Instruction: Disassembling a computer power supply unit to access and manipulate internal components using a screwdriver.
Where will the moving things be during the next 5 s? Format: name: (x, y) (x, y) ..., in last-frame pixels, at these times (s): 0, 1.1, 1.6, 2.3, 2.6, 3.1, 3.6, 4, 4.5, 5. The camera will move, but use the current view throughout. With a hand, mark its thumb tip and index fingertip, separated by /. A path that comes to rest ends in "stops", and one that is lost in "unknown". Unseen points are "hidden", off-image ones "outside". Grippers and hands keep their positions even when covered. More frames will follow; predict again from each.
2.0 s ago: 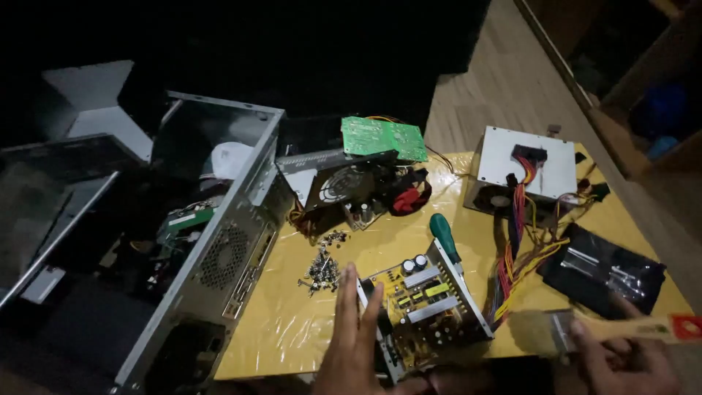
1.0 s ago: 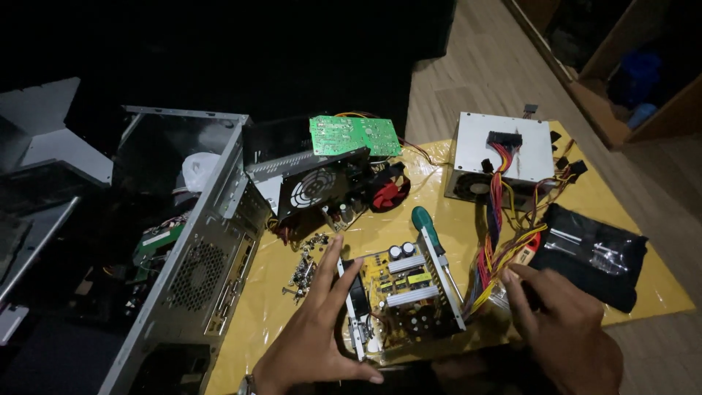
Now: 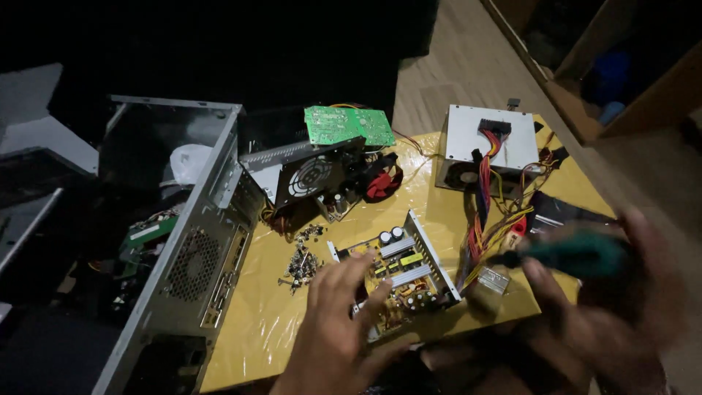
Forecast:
green-handled screwdriver: (537, 257) (433, 328) (424, 329) (427, 318) (417, 320) (397, 325) (392, 315) (399, 310) (400, 306) (402, 315)
left hand: (410, 341)/(390, 276) (377, 353)/(387, 290) (385, 352)/(388, 279) (388, 348)/(378, 340) (389, 341)/(377, 340) (384, 328)/(379, 323) (389, 330)/(383, 278) (406, 327)/(407, 311) (412, 324)/(407, 302) (413, 330)/(403, 298)
right hand: (527, 261)/(628, 206) (439, 348)/(452, 324) (428, 337)/(450, 304) (421, 332)/(449, 292) (429, 338)/(432, 297) (397, 332)/(388, 298) (387, 332)/(381, 288) (394, 334)/(387, 298) (405, 318)/(387, 286) (395, 322)/(389, 288)

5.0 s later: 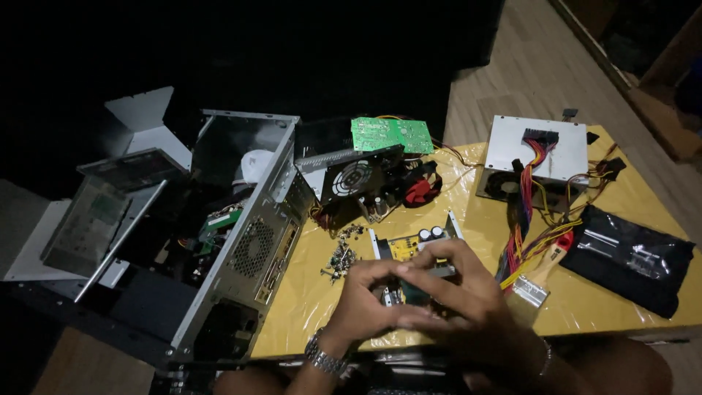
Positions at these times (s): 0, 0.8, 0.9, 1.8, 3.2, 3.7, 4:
green-handled screwdriver: (412, 292) (416, 288) (414, 286) (412, 292) (508, 316) (518, 319) (486, 302)
left hand: (426, 312)/(422, 285) (430, 309)/(420, 274) (428, 308)/(422, 274) (436, 316)/(420, 285) (350, 295)/(352, 285) (375, 305)/(377, 283) (398, 313)/(398, 286)
right hand: (408, 299)/(403, 267) (406, 301)/(414, 263) (412, 296)/(410, 262) (403, 311)/(413, 266) (571, 364)/(572, 294) (552, 331)/(539, 311) (493, 318)/(515, 290)

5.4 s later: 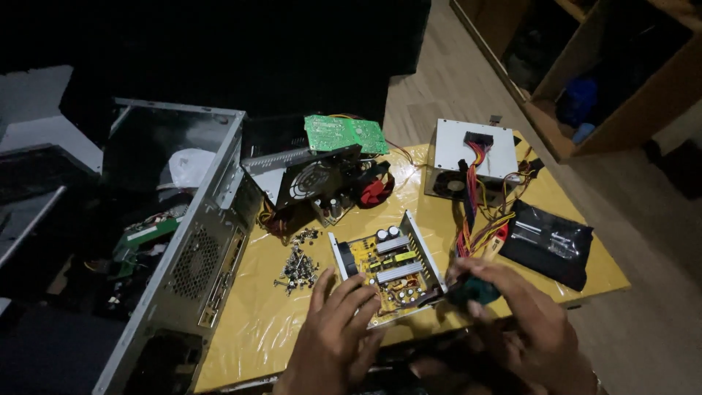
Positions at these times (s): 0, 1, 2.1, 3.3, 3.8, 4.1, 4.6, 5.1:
left hand: (389, 327)/(382, 303) (467, 308)/(469, 287) (472, 305)/(467, 288) (480, 301)/(473, 277) (477, 297)/(466, 283) (478, 303)/(469, 280) (478, 298)/(470, 281) (486, 303)/(458, 291)
right hand: (466, 319)/(475, 274) (467, 308)/(476, 279) (471, 311)/(471, 276) (470, 301)/(478, 281) (462, 309)/(476, 276) (474, 300)/(476, 274) (477, 303)/(478, 274) (474, 306)/(471, 277)

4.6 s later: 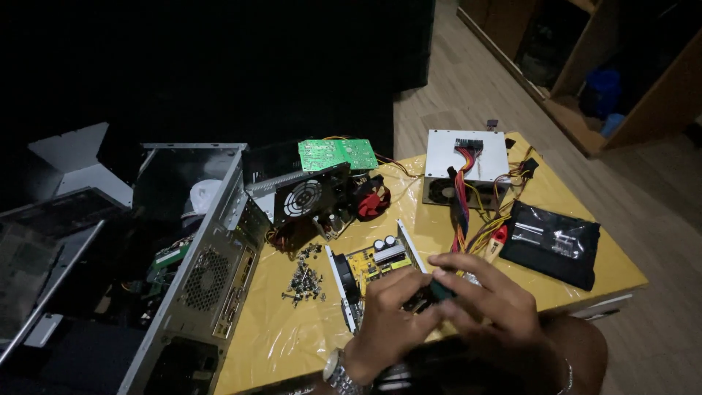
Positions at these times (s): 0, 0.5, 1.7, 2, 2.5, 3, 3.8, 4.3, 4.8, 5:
green-handled screwdriver: (437, 291) (430, 298) (504, 288) (425, 217) (350, 198) (368, 202) (364, 213) (363, 216) stops
left hand: (451, 299)/(443, 283) (455, 303)/(433, 293) (347, 321)/(347, 321) (313, 292)/(315, 276) (323, 261)/(324, 250) (343, 237)/(344, 242) (372, 238)/(367, 237) (369, 239)/(366, 233) (368, 241)/(367, 236) (367, 242)/(367, 239)
right hand: (442, 303)/(438, 274) (438, 306)/(431, 278) (552, 292)/(582, 248) (441, 214)/(450, 179) (347, 204)/(341, 177) (365, 212)/(369, 182) (356, 226)/(357, 193) (353, 229)/(352, 200) (352, 234)/(359, 196) (355, 241)/(365, 199)

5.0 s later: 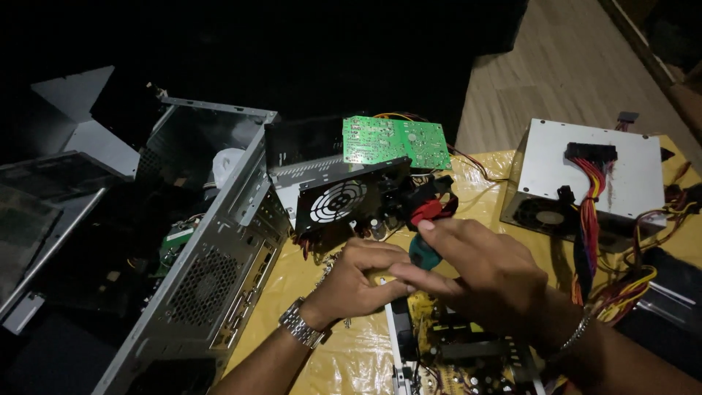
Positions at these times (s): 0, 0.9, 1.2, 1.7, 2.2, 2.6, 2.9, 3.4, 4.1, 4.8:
green-handled screwdriver: (421, 256) (407, 262) (415, 270) (410, 275) (414, 265) (410, 270) (413, 265) (414, 265) (414, 258) (412, 280)
left hand: (420, 285)/(420, 281) (416, 287)/(409, 290) (423, 289)/(432, 278) (428, 294)/(426, 283) (425, 290)/(422, 263) (425, 292)/(419, 262) (426, 293)/(422, 265) (425, 288)/(419, 269) (422, 284)/(407, 277) (433, 293)/(420, 281)
right hand: (402, 281)/(428, 226) (403, 276)/(397, 236) (393, 292)/(390, 251) (403, 300)/(391, 259) (413, 271)/(403, 233) (401, 277)/(402, 242) (422, 267)/(404, 238) (417, 264)/(405, 237) (403, 270)/(400, 228) (403, 301)/(392, 249)

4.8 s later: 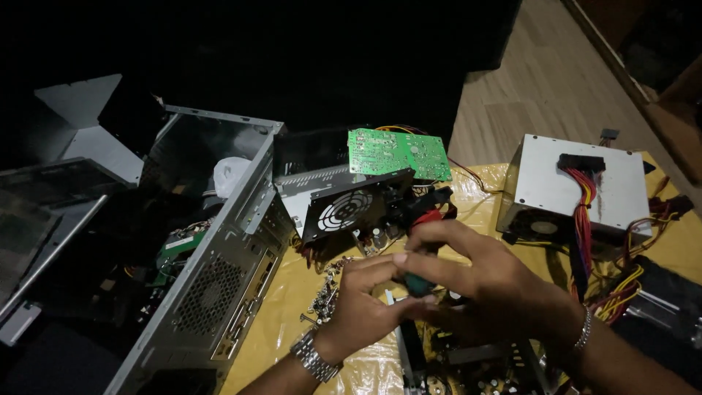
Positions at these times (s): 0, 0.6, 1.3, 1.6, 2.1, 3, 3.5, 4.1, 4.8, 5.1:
green-handled screwdriver: (417, 283) (442, 258) (471, 232) (497, 230) (508, 261) (641, 272) outside outside (464, 354) (441, 341)
open power supply with yellow circuit board and cables: (465, 350) (465, 350) (465, 350) (465, 350) (465, 350) (492, 366) (470, 385) (486, 381) outside outside
left hand: (436, 296)/(423, 285) (415, 285)/(425, 261) (410, 288)/(414, 273) (393, 274)/(396, 264) (359, 286)/(352, 299) outside/(437, 363) outside outside outside outside
right hand: (408, 304)/(400, 253) (431, 269)/(447, 221) (487, 208)/(522, 157) (521, 190)/(555, 141) (477, 249)/(486, 220) (631, 239)/outside outside outside (458, 373)/(478, 331) (434, 355)/(447, 312)

